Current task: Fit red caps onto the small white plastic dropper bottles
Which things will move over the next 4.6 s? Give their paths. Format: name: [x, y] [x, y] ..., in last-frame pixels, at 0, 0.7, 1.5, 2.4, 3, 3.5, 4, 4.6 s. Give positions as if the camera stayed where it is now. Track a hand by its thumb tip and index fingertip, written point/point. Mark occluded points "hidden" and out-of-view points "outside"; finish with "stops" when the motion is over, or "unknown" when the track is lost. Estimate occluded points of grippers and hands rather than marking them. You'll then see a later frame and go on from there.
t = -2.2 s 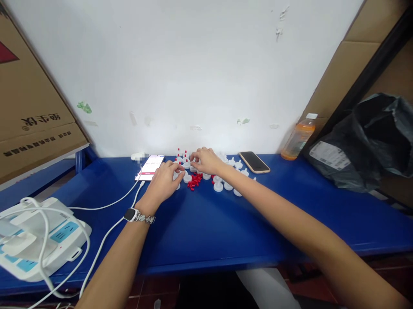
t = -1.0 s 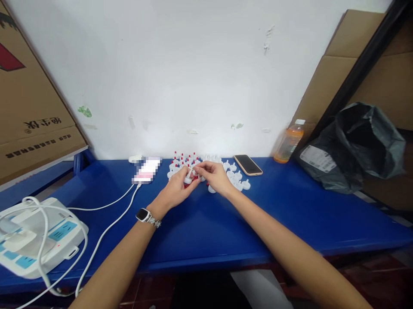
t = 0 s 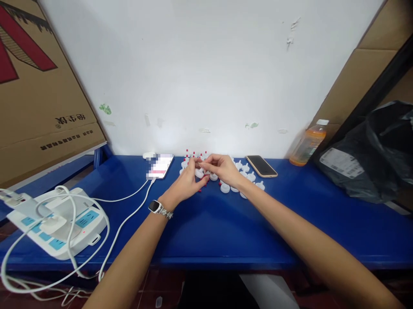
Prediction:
white plastic dropper top: hidden hidden [182, 173] [197, 169] [206, 173] [206, 172] [196, 171] hidden
small red cap: hidden hidden hidden [208, 170] [212, 168] [209, 166] [197, 164] hidden
left hand: [206, 177]/[202, 162] [186, 171]/[186, 170] [191, 176]/[186, 171] [202, 173]/[201, 171] [211, 177]/[211, 174] [210, 174]/[211, 170] [173, 154]/[184, 159] [186, 179]/[183, 180]
right hand: [201, 163]/[204, 167] [200, 166]/[199, 168] [191, 164]/[192, 166] [208, 171]/[209, 172] [212, 165]/[214, 167] [208, 165]/[213, 170] [196, 168]/[198, 170] [188, 188]/[191, 185]

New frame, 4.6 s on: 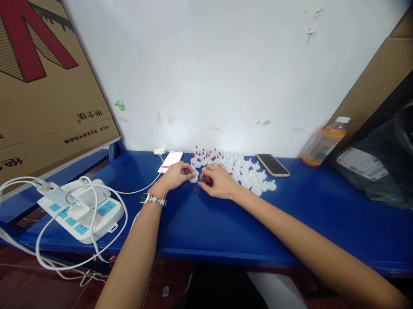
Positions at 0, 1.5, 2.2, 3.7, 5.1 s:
white plastic dropper top: [194, 178] [210, 173] [208, 170] [201, 170] hidden
white plastic dropper top: hidden hidden hidden [196, 175] [211, 172]
small red cap: hidden [216, 164] [214, 165] [202, 162] hidden
left hand: [196, 175]/[193, 176] [217, 178]/[214, 173] [215, 175]/[212, 162] [198, 169]/[196, 172] [218, 176]/[218, 174]
right hand: [199, 184]/[201, 181] [216, 163]/[217, 164] [215, 165]/[219, 169] [203, 165]/[201, 167] [221, 169]/[221, 167]

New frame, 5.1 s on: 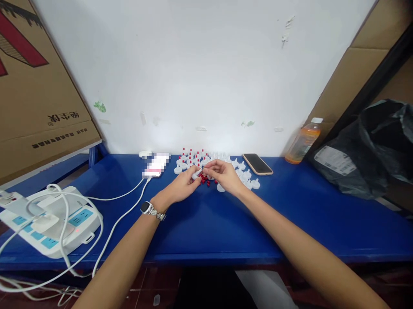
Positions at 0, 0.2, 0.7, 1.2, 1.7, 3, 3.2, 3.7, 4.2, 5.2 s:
white plastic dropper top: [196, 174] [198, 176] [200, 172] [186, 173] hidden hidden hidden hidden hidden hidden
white plastic dropper top: hidden hidden hidden [177, 171] [177, 171] [186, 173] [184, 174] [188, 175] [197, 179] [190, 172]
small red cap: [203, 167] [203, 169] [201, 164] [188, 166] hidden hidden hidden hidden hidden hidden
small red cap: hidden hidden hidden hidden hidden hidden hidden [202, 182] [202, 169] [193, 166]
left hand: [202, 178]/[203, 176] [205, 182]/[205, 177] [207, 177]/[206, 167] [174, 165]/[170, 159] [181, 172]/[181, 169] [192, 177]/[189, 179] [189, 176]/[189, 178] [194, 178]/[193, 179] [202, 183]/[201, 178] [199, 177]/[194, 165]
right hand: [204, 171]/[206, 169] [203, 169]/[207, 172] [201, 166]/[209, 169] [188, 167]/[191, 168] [190, 168]/[189, 165] [201, 172]/[201, 175] [195, 197]/[199, 192] [202, 186]/[202, 189] [203, 170]/[206, 171] [192, 166]/[198, 167]

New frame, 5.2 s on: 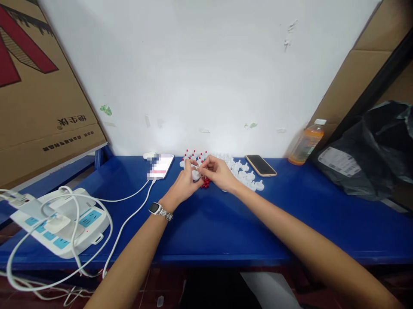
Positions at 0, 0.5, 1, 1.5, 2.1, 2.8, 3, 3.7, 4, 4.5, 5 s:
white plastic dropper top: [196, 174] [187, 172] hidden hidden hidden hidden hidden hidden hidden hidden hidden
white plastic dropper top: hidden hidden [216, 176] [208, 177] [204, 176] [204, 174] [205, 175] [192, 180] [194, 175] hidden hidden
white plastic dropper top: hidden hidden hidden hidden hidden hidden hidden hidden hidden [216, 178] [205, 175]
small red cap: [199, 167] [187, 165] hidden hidden hidden hidden hidden hidden hidden hidden hidden
small red cap: hidden hidden hidden hidden hidden [207, 166] [208, 169] [193, 172] [191, 167] hidden hidden
left hand: [204, 179]/[199, 166] [183, 176]/[184, 174] [196, 173]/[195, 176] [215, 182]/[214, 181] [210, 179]/[206, 182] [209, 179]/[207, 180] [210, 179]/[209, 177] [182, 163]/[183, 166] [188, 169]/[189, 173] [202, 176]/[202, 178] [210, 179]/[209, 173]
right hand: [197, 168]/[203, 168] [187, 168]/[187, 169] [220, 174]/[222, 175] [215, 171]/[214, 173] [219, 179]/[219, 180] [207, 166]/[209, 168] [207, 168]/[211, 173] [193, 175]/[195, 175] [195, 172]/[193, 172] [216, 175]/[216, 176] [214, 169]/[212, 173]

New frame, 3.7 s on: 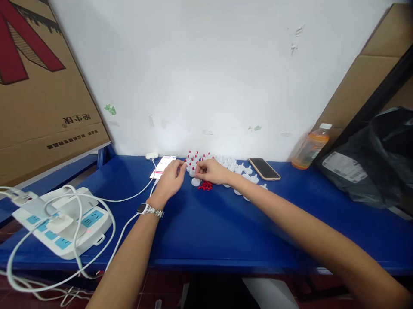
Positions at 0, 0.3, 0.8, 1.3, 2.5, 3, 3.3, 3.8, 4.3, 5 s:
white plastic dropper top: hidden hidden [219, 180] [209, 176] [210, 179] [211, 174] [207, 170] [206, 164] [207, 163] hidden
small red cap: hidden hidden hidden [217, 170] [215, 172] [213, 167] [211, 163] [208, 159] hidden hidden
left hand: [186, 164]/[187, 167] [192, 170]/[192, 174] [206, 177]/[205, 179] [214, 181]/[213, 175] [215, 184]/[215, 178] [215, 177]/[214, 175] [212, 176]/[206, 160] [208, 177]/[206, 172] [208, 177]/[207, 176] [213, 181]/[212, 173]
right hand: [197, 176]/[199, 176] [198, 173]/[196, 173] [220, 177]/[220, 178] [218, 171]/[216, 175] [215, 171]/[219, 174] [214, 167]/[215, 172] [211, 162]/[217, 165] [211, 162]/[210, 162] [212, 160]/[212, 158] [218, 170]/[217, 172]

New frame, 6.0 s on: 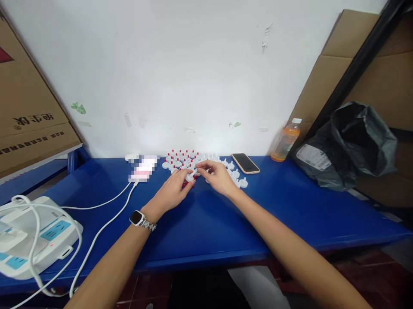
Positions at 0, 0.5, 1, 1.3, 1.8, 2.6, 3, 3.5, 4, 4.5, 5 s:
white plastic dropper top: [190, 177] [194, 178] [194, 173] [200, 161] [200, 165] hidden hidden hidden hidden hidden hidden
white plastic dropper top: hidden hidden hidden hidden hidden [190, 177] [190, 178] [191, 178] [194, 171] [199, 168] [200, 170]
small red cap: [197, 167] [196, 171] [194, 167] [202, 155] [200, 158] hidden hidden hidden hidden hidden hidden
small red cap: hidden hidden hidden hidden hidden hidden [203, 173] [195, 171] [197, 165] [200, 162] hidden
left hand: [195, 181]/[194, 174] [198, 183]/[199, 180] [197, 178]/[198, 171] [190, 175]/[188, 167] [191, 178]/[191, 178] [196, 181]/[196, 176] [196, 181]/[196, 177] [197, 182]/[200, 174] [199, 180]/[193, 158] [194, 180]/[194, 171] [194, 181]/[194, 174]
right hand: [198, 169]/[196, 169] [195, 169]/[199, 173] [196, 166]/[199, 171] [203, 154]/[206, 155] [199, 161]/[199, 160] [197, 170]/[197, 172] [203, 171]/[204, 174] [195, 169]/[196, 175] [199, 165]/[201, 168] [203, 165]/[201, 165] [201, 166]/[200, 164]

